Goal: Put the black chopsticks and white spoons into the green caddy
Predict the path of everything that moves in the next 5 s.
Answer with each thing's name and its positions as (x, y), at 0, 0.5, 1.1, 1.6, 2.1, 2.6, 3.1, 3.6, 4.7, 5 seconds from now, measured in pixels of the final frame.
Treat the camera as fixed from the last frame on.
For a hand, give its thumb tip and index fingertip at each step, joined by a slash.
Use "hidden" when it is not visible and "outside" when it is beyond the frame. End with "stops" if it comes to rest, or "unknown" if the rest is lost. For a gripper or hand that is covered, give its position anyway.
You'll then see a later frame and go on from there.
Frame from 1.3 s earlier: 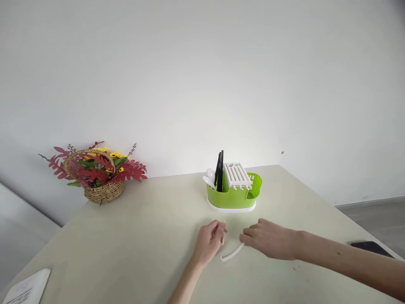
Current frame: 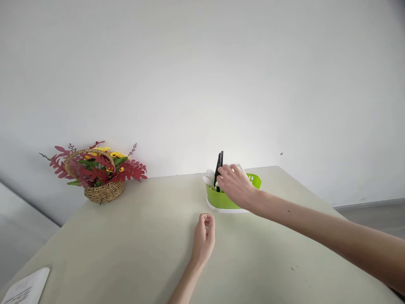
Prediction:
green utensil caddy: (230, 195) (230, 195) (236, 190) (260, 177) (266, 176) stops
white spoon: (218, 182) (215, 188) (259, 172) stops
left hand: (214, 218)/(214, 223) (216, 220)/(216, 224) (218, 222)/(218, 226) (219, 222)/(219, 226) (219, 223)/(219, 227) (220, 239)/(212, 240) (219, 245)/(214, 243) (220, 251)/(219, 247) (220, 254)/(220, 250) (220, 253)/(221, 251)
right hand: (226, 185)/(224, 184) (218, 193)/(220, 189) (232, 190)/(226, 173) (262, 177)/(255, 160) (265, 187)/(257, 165) (237, 223)/(232, 229) (234, 224)/(233, 230) stops

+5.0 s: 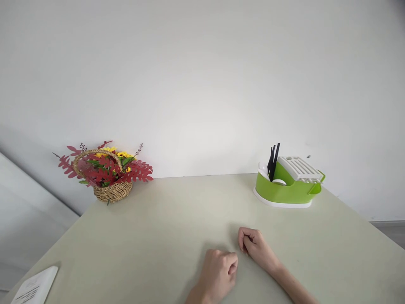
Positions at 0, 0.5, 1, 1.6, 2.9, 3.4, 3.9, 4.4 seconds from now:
right hand: (243, 241)/(243, 250) (243, 240)/(241, 247) (243, 240)/(241, 247) (243, 240)/(241, 247) (243, 240)/(241, 247) (241, 239)/(240, 246) (259, 218)/(261, 211) (291, 207)/(308, 190)

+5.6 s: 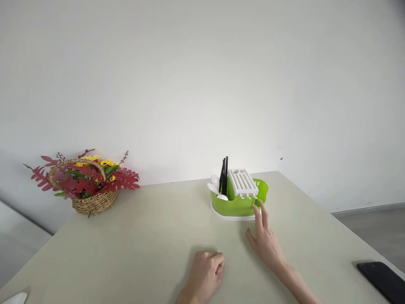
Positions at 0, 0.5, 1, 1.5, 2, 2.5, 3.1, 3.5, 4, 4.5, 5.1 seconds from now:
green utensil caddy: (238, 198) (217, 211) (213, 212) stops
bunch of black chopsticks: (224, 177) (224, 177) (224, 177) (224, 177) (224, 177) (224, 177) (197, 190) (188, 177) (148, 250) (121, 293) (109, 303)
left hand: (212, 272)/(215, 273) (216, 266)/(218, 273) (218, 264)/(218, 273) (216, 266)/(219, 274) (200, 210)/(195, 227) (204, 164)/(192, 164) (200, 170)/(201, 177) (178, 150)/(183, 158) (143, 169)/(149, 183) (141, 227)/(140, 233) (131, 243)/(130, 239)
right hand: (252, 228)/(252, 205) (235, 248)/(233, 218) (235, 253)/(229, 220) (237, 248)/(229, 221) (230, 262)/(222, 270) (233, 259)/(225, 264) stops

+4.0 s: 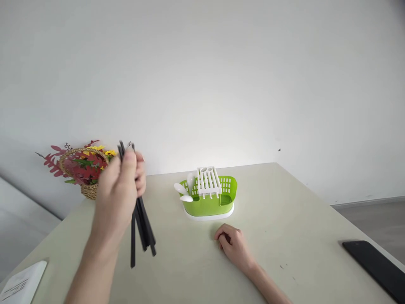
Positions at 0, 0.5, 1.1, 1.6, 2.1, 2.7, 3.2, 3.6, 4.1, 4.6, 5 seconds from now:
bunch of black chopsticks: (139, 207) (125, 261) (115, 269) (124, 250) stops
left hand: (136, 146)/(143, 161) (142, 210)/(141, 215) (133, 223)/(133, 220) (179, 209)/(172, 194) (190, 185)/(193, 188) (195, 177)/(196, 174) (195, 179)/(196, 176) (195, 181)/(195, 178) (190, 174)/(190, 173) (195, 180)/(196, 179) (195, 179)/(195, 178)

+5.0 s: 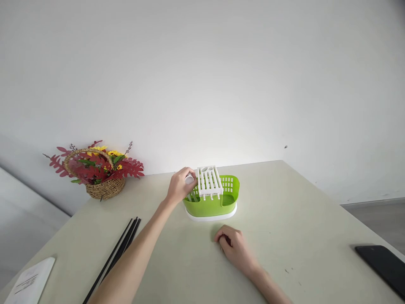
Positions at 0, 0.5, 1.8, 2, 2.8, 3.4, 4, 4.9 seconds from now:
bunch of white spoons: (189, 183) (188, 184) (144, 201) (143, 233) (148, 249) (152, 255) (153, 261) (154, 254)
left hand: (195, 179)/(196, 179) (193, 177)/(193, 177) (151, 178)/(147, 176) (155, 206)/(154, 205) (159, 223)/(160, 221) (166, 227)/(167, 222) (174, 222)/(168, 222) (219, 195)/(216, 183)

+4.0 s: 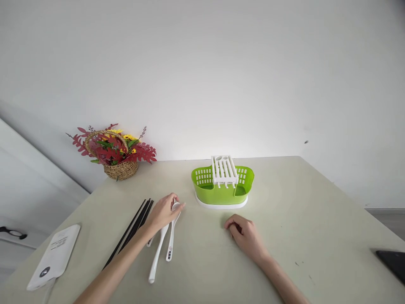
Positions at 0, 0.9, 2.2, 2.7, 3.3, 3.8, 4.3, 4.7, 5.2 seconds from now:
green utensil caddy: (223, 185) (223, 185) (160, 174) stops
left hand: (184, 204)/(178, 204) (235, 181)/(232, 168) (156, 169)/(155, 159) (216, 222)/(216, 226) (217, 258)/(217, 266) stops

